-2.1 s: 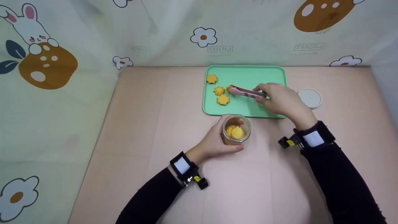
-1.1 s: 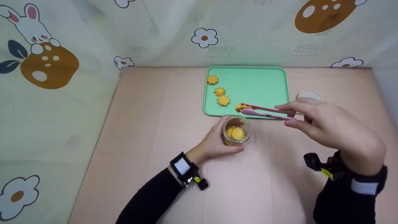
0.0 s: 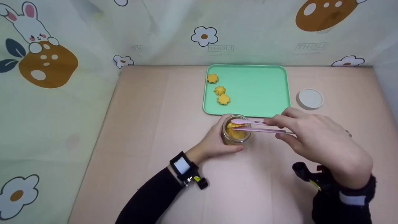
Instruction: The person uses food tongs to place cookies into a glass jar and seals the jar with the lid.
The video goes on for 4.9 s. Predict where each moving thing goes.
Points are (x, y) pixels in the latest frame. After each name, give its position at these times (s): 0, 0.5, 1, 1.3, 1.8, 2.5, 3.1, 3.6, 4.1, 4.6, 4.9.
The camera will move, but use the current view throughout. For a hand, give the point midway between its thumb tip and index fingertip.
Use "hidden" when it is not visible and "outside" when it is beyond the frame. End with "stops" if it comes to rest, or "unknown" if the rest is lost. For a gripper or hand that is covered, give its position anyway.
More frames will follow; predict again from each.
pink-tipped food tongs: (272, 127) (269, 128) (271, 128) (270, 125) (271, 114) (247, 77) (233, 78) (233, 80) (234, 84) (242, 82) (256, 81)
yellow flower-shaped cookie: (213, 78) (213, 78) (213, 78) (213, 78) (213, 78) (213, 78) (213, 78) (213, 78) (211, 79) (216, 73) (224, 70)
right hand: (269, 131) (266, 132) (268, 132) (268, 130) (267, 119) (241, 80) (229, 81) (227, 82) (228, 86) (236, 85) (249, 84)

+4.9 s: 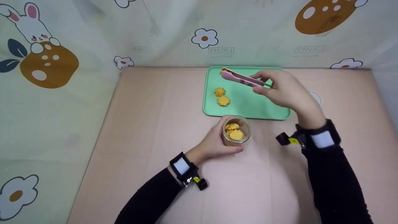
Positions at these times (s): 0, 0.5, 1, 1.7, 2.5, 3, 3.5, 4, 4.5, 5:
pink-tipped food tongs: (256, 83) (274, 103) (283, 123) (278, 127) (262, 96) (250, 99) (246, 103) (245, 104) stops
yellow flower-shaped cookie: (225, 72) (238, 91) (245, 119) (243, 129) stops
right hand: (249, 86) (270, 105) (278, 127) (274, 132) (257, 100) (244, 101) (241, 105) (240, 106) (240, 106) (240, 110)

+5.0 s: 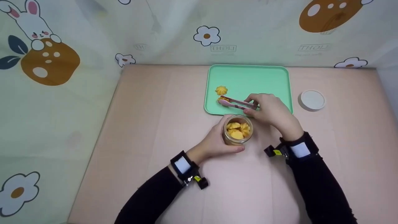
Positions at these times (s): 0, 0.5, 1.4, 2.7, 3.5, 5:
pink-tipped food tongs: (246, 106) (248, 105) (279, 105) (273, 128) (277, 132) (254, 96)
yellow flower-shaped cookie: (224, 100) (225, 99) (243, 97) (238, 126) (237, 134) (237, 134)
right hand: (242, 109) (244, 108) (273, 110) (269, 134) (273, 138) (248, 98)

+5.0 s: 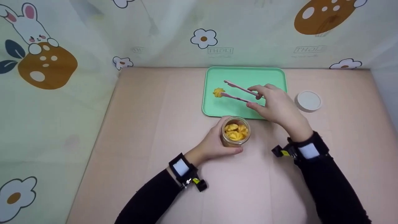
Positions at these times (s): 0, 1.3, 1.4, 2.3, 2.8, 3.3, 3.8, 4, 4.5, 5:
pink-tipped food tongs: (251, 98) (239, 96) (239, 96) (242, 97) (248, 98) (265, 96) (279, 123) (280, 127) (275, 129) (274, 130)
yellow flower-shaped cookie: (218, 93) (218, 93) (218, 93) (221, 90) (224, 90) (231, 82) (237, 116) (238, 123) (235, 126) (232, 128)
right hand: (246, 99) (236, 98) (236, 98) (239, 100) (244, 100) (261, 100) (276, 129) (277, 133) (271, 134) (269, 133)

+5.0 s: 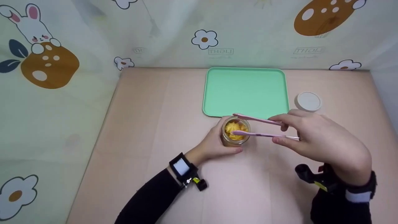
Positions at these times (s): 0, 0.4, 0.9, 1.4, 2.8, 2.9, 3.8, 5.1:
pink-tipped food tongs: (274, 129) (279, 118) (279, 89) (278, 94) (278, 101) stops
white round jar lid: (308, 102) (308, 102) (308, 102) (308, 102) hidden hidden (314, 95) (237, 130)
right hand: (269, 133) (274, 124) (276, 92) (274, 95) (284, 93) (290, 92) (309, 90) (229, 134)

